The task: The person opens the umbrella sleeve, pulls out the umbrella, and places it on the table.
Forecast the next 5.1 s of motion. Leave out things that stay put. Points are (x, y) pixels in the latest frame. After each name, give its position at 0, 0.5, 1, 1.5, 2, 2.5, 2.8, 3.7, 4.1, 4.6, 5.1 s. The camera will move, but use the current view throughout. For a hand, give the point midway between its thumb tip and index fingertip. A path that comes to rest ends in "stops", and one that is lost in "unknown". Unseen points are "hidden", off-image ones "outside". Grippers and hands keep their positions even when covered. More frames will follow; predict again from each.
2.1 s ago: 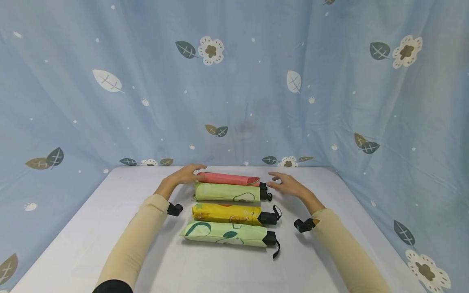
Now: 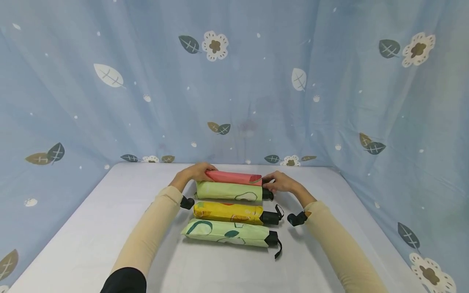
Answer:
black umbrella with yellow tip: (266, 183) (267, 180) (271, 173) (273, 172) (273, 171) (275, 173) (275, 172) (275, 174) (277, 173) stops
right hand: (262, 184) (262, 181) (264, 175) (266, 173) (269, 173) (267, 176) (269, 174) (268, 175) (271, 174) (273, 174) (279, 174)

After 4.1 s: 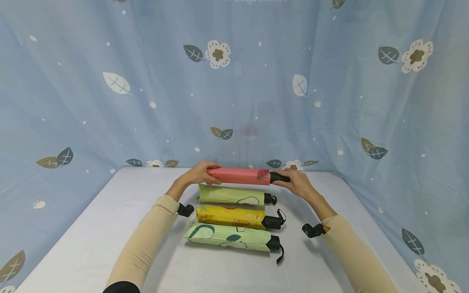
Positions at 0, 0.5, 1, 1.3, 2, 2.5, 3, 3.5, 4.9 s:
pink umbrella sleeve: (239, 177) (238, 176) (235, 176) (234, 174) (233, 173) (231, 173) (229, 172) (228, 173) (232, 180)
black umbrella with yellow tip: (279, 177) (280, 177) (280, 178) (282, 177) (286, 177) (289, 177) (292, 176) (297, 177) (302, 188)
left hand: (220, 177) (220, 177) (216, 176) (215, 174) (213, 173) (210, 172) (207, 171) (206, 173) (212, 174)
right hand: (273, 178) (275, 178) (280, 178) (284, 178) (297, 180) (304, 179) (311, 180) (319, 182) (323, 190)

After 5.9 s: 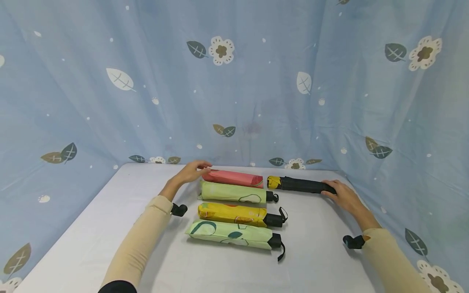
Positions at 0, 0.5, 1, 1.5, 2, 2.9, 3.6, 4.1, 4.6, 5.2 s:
left hand: (208, 169) (206, 169) (203, 170) (205, 172) (205, 172) (208, 175) (213, 183) (215, 188) stops
right hand: (322, 188) (322, 189) (324, 190) (327, 190) (330, 194) (328, 191) (311, 185) (296, 187) (282, 191) (272, 195)

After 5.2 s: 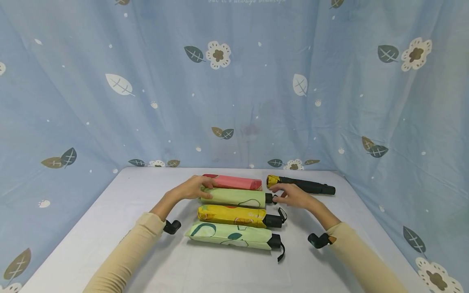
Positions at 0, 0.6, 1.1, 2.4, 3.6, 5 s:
light green pear-print umbrella sleeve: (233, 197) (233, 198) (235, 199) (237, 191) (234, 190) (233, 187)
black umbrella with yellow tip: (270, 199) (270, 199) (270, 199) (273, 191) stops

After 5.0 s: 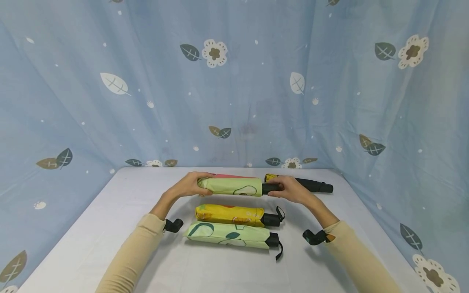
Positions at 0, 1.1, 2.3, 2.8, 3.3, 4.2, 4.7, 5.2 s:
black umbrella with yellow tip: (272, 188) (275, 189) (278, 188) (279, 189) (281, 189) (285, 189) (287, 190) (290, 190)
right hand: (266, 191) (266, 189) (272, 189) (275, 189) (280, 189) (291, 191) (297, 192) (305, 193)

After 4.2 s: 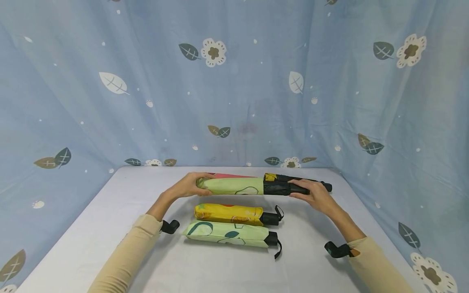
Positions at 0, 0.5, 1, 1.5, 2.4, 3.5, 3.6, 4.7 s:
black umbrella with yellow tip: (284, 188) (286, 189) (289, 189) (294, 188) (304, 190) (301, 195) stops
left hand: (212, 188) (210, 188) (208, 189) (206, 189) (210, 189) (210, 188) (209, 187) (201, 184)
right hand: (290, 190) (296, 191) (304, 192) (314, 192) (329, 195) (325, 200) (324, 201) (330, 200)

